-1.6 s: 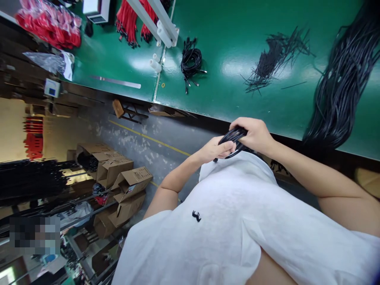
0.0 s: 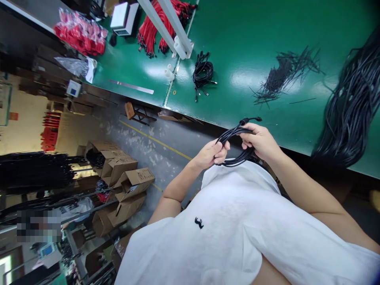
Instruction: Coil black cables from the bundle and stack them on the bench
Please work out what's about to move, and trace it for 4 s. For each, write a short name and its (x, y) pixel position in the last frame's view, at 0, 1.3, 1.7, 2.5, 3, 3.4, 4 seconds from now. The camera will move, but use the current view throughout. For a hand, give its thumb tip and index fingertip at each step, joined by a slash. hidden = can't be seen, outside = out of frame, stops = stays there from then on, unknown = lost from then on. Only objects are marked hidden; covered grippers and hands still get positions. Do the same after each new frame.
black USB cable: (235, 146) (222, 162) (238, 146) (225, 136) (221, 137) (219, 145) (221, 152)
left hand: (224, 138)/(227, 149) (219, 157)/(220, 162) (224, 151)/(226, 159) (222, 133)/(228, 142) (214, 134)/(218, 133) (221, 142)/(223, 142) (228, 139)/(227, 145)
right hand: (238, 134)/(239, 133) (225, 154)/(221, 153) (250, 135)/(249, 137) (253, 139)/(252, 142) (217, 137)/(219, 139) (220, 146)/(219, 146) (225, 146)/(230, 144)

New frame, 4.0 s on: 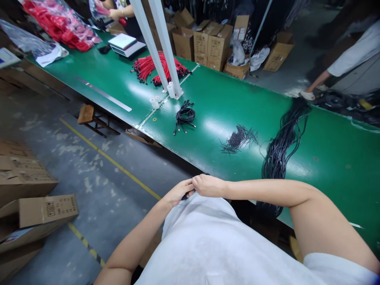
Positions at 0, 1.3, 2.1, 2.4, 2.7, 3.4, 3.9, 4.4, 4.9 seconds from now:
black USB cable: (189, 193) (201, 176) (208, 176) (214, 170) (213, 154) (190, 101) (194, 97) (197, 90) (186, 114)
left hand: (199, 183)/(196, 187) (196, 179)/(199, 177) (206, 168)/(207, 169) (213, 164)/(215, 170) (211, 149)/(214, 154) (179, 104)/(184, 104) (185, 104)/(188, 105) (188, 93)/(190, 98) (178, 116)/(181, 118)
right hand: (195, 187)/(198, 186) (198, 168)/(199, 168) (209, 169)/(209, 170) (215, 163)/(215, 167) (220, 162)/(220, 169) (210, 170)/(209, 177) (212, 164)/(211, 171) (206, 167)/(204, 174) (204, 173)/(202, 180)

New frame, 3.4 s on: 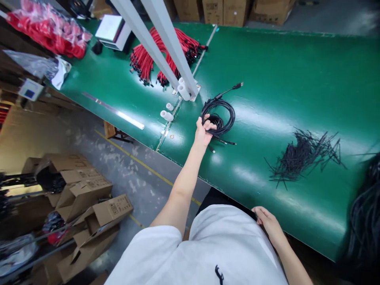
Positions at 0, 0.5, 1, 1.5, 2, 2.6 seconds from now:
black USB cable: (218, 116) (225, 109) (232, 102) (210, 126) (205, 125) (224, 137)
left hand: (199, 116)/(208, 116) (209, 116)/(213, 117) (213, 103)/(216, 108) (199, 126)/(203, 126) (201, 126)/(199, 122) (246, 207)/(247, 205)
right hand: (255, 206)/(252, 210) (258, 198)/(254, 201) (248, 200)/(245, 203) (245, 205)/(242, 208) (253, 213)/(250, 214) (305, 250)/(301, 250)

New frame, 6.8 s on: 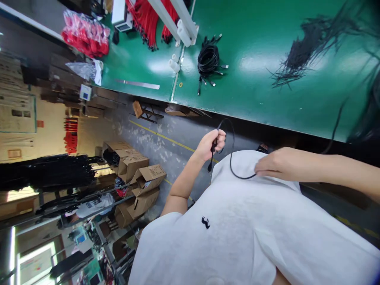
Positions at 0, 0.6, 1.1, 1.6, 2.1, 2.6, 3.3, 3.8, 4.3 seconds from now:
black USB cable: (232, 158) (243, 149) (199, 130) (251, 144) (220, 143) (212, 134) (276, 137) (251, 132) (232, 122)
left hand: (219, 129)/(222, 134) (235, 137)/(239, 150) (181, 121)/(189, 112) (249, 148)/(255, 154) (210, 131)/(219, 136) (197, 121)/(206, 110) (280, 133)/(277, 146) (242, 115)/(258, 123) (208, 112)/(213, 112)
right hand: (255, 171)/(263, 176) (263, 128)/(263, 133) (304, 172)/(304, 178) (263, 137)/(270, 145) (285, 118)/(279, 124) (342, 135)/(359, 144) (291, 122)/(294, 127) (331, 101)/(329, 104) outside

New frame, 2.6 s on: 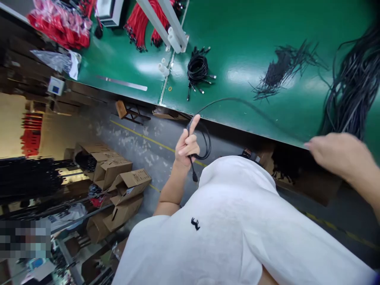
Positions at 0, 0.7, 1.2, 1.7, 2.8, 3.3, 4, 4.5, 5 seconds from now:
black USB cable: (200, 140) (257, 145) (236, 139) (219, 130) (215, 141) (230, 147) (211, 144) (239, 155) (246, 165)
left hand: (186, 127)/(195, 117) (260, 143)/(257, 154) (228, 123)/(242, 132) (197, 119)/(201, 120) (198, 129)/(209, 123) (237, 154)/(241, 156) (196, 128)/(207, 122) (249, 163)/(248, 168) (257, 181)/(248, 185)
right hand: (306, 144)/(319, 152) (268, 133)/(271, 137) (298, 116)/(297, 118) (348, 154)/(364, 170) (300, 137)/(302, 143) (270, 143)/(266, 150) (291, 144)/(292, 144) (256, 155)/(253, 155) (239, 158)/(230, 149)

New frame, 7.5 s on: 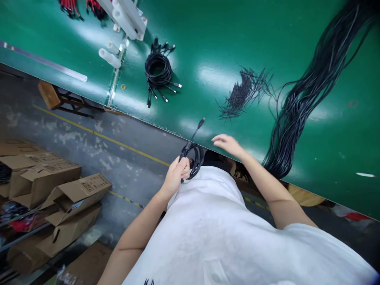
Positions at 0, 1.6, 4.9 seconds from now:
black USB cable: (192, 160) (191, 142) hidden
left hand: (187, 155)/(185, 165) (189, 144)/(189, 147) unknown
right hand: (214, 143)/(215, 140) (199, 147)/(197, 147) unknown

